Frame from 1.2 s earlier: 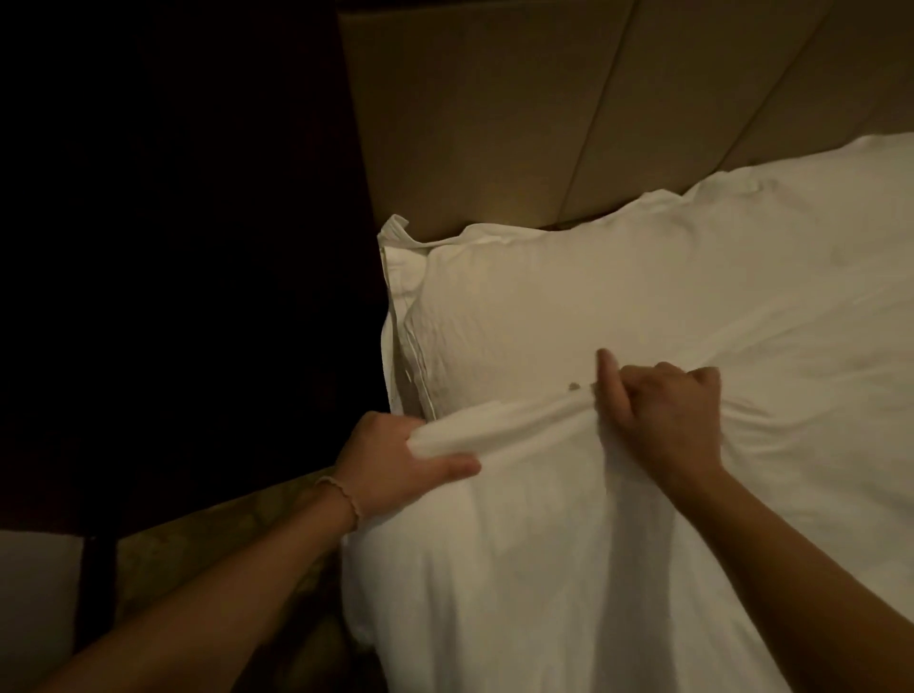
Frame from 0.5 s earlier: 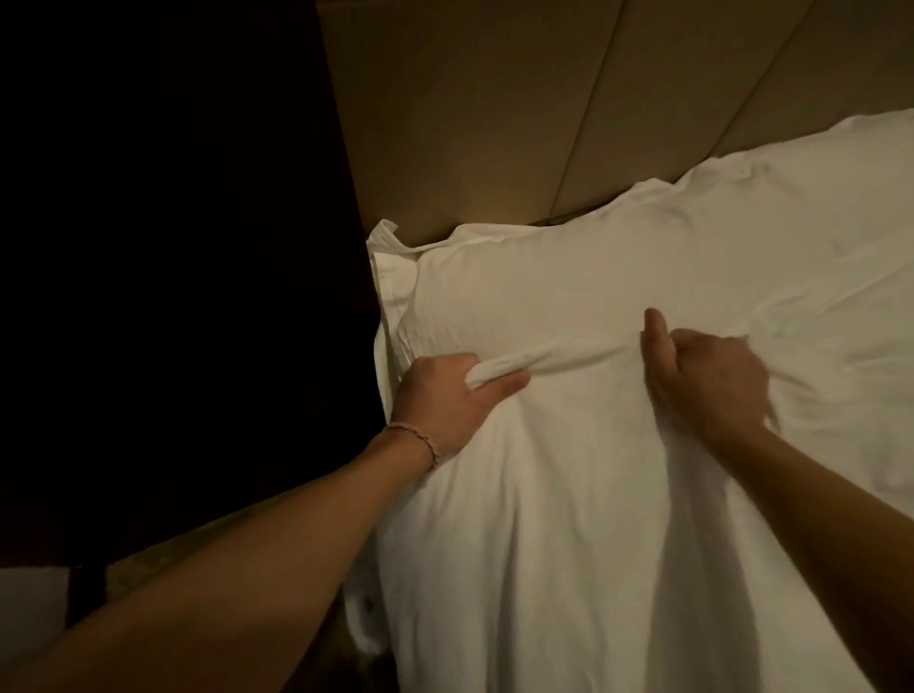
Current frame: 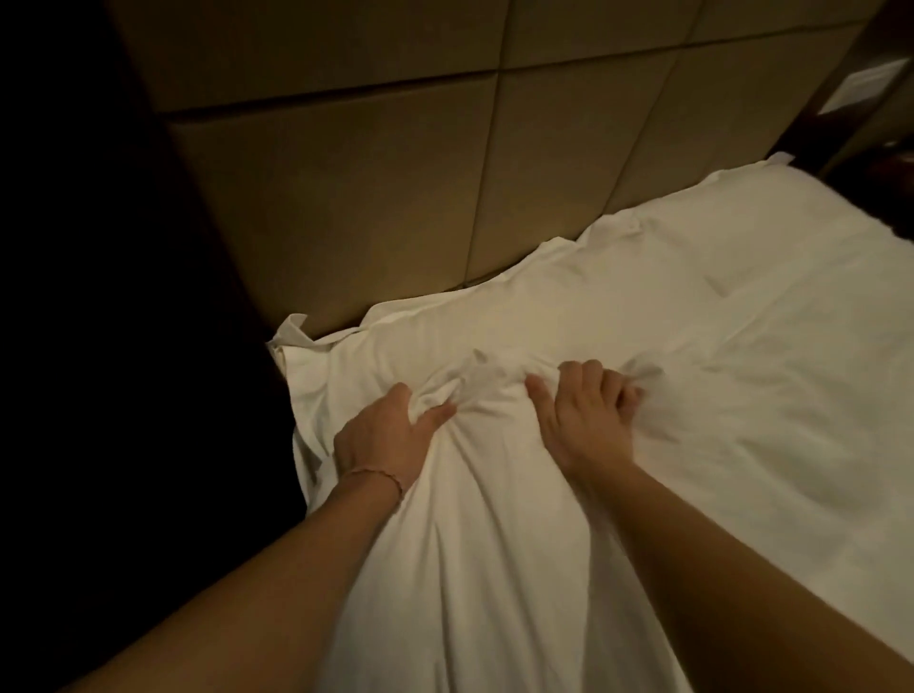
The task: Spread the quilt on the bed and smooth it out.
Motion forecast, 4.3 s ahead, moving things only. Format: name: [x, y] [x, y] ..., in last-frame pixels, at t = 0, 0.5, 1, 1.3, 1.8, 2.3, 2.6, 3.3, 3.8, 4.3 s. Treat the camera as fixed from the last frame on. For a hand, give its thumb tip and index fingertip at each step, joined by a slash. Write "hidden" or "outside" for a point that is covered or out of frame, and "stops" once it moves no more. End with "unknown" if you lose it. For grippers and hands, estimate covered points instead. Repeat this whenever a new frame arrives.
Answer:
white quilt: [685, 493] [768, 503] [899, 428] [876, 402] [905, 349] [912, 353] [903, 340] [881, 354] [885, 357] [891, 321]
left hand: [454, 399]/[411, 420] [605, 369]/[567, 347] [774, 346]/[701, 343] [759, 316]/[715, 339] [756, 252]/[729, 276] [868, 244]/[828, 264] [823, 233]/[787, 249] [845, 254]/[793, 274] [821, 265]/[778, 284] [840, 218]/[801, 241]
right hand: [538, 383]/[565, 394] [662, 360]/[657, 366] [771, 326]/[766, 298] [757, 313]/[760, 340] [798, 256]/[786, 269] [848, 246]/[835, 276] [872, 219]/[858, 247] [842, 255]/[843, 267] [841, 253]/[832, 269] [892, 183]/[883, 213]

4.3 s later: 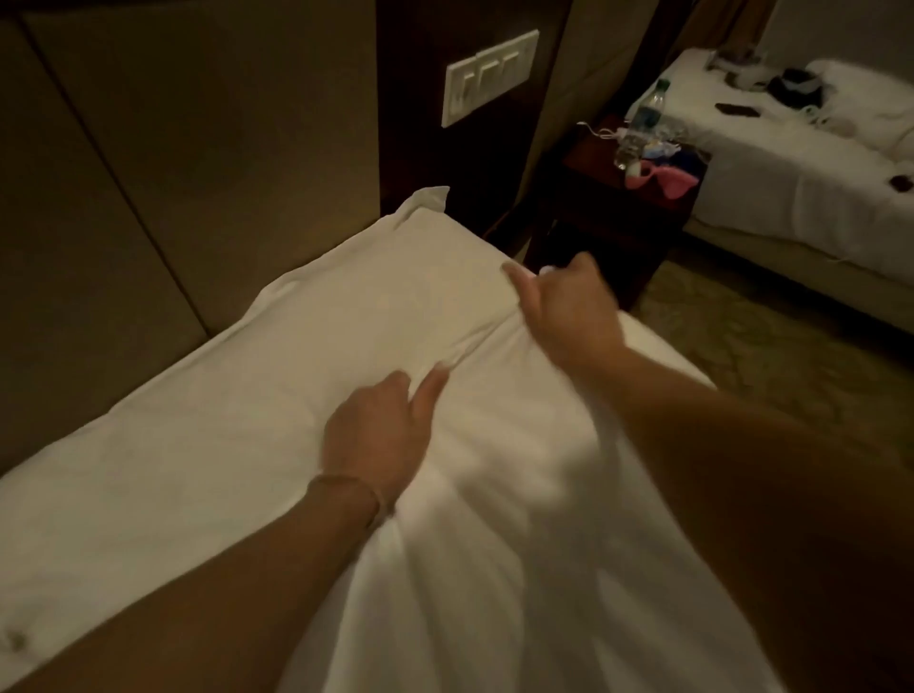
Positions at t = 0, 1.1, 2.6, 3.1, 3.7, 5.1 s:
white quilt: [571, 572] outside hidden hidden hidden hidden
left hand: [446, 366]/[411, 411] outside/[620, 658] unknown
right hand: [515, 267]/[532, 304] outside/[637, 689] unknown

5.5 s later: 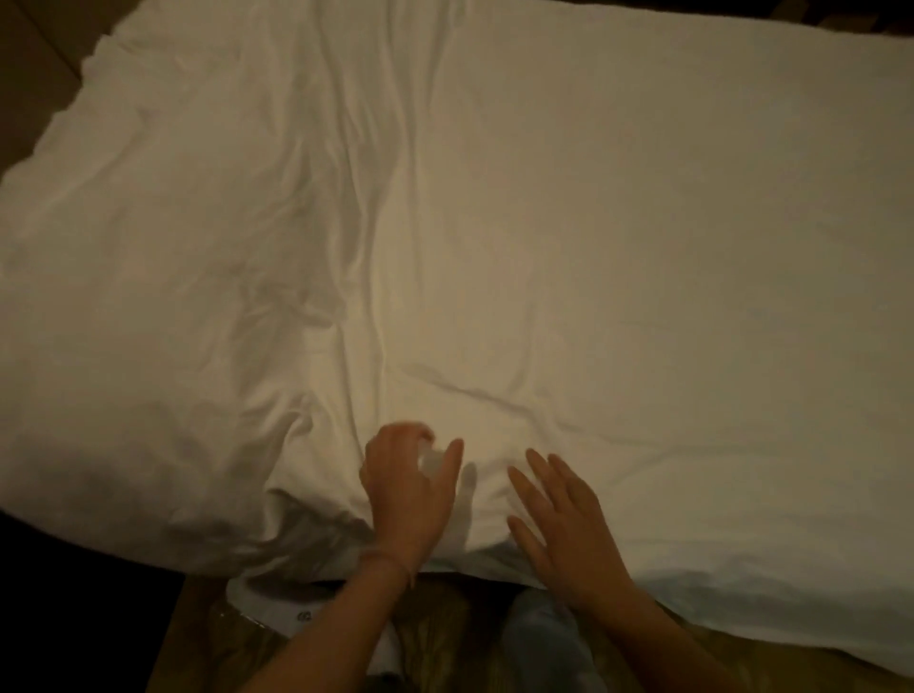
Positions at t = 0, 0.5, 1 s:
white quilt: [571, 264] [580, 259] [596, 239]
left hand: [453, 437]/[434, 445] [498, 429]/[471, 373] [521, 368]/[514, 328]
right hand: [514, 518]/[515, 467] [554, 441]/[569, 397] [554, 381]/[555, 345]

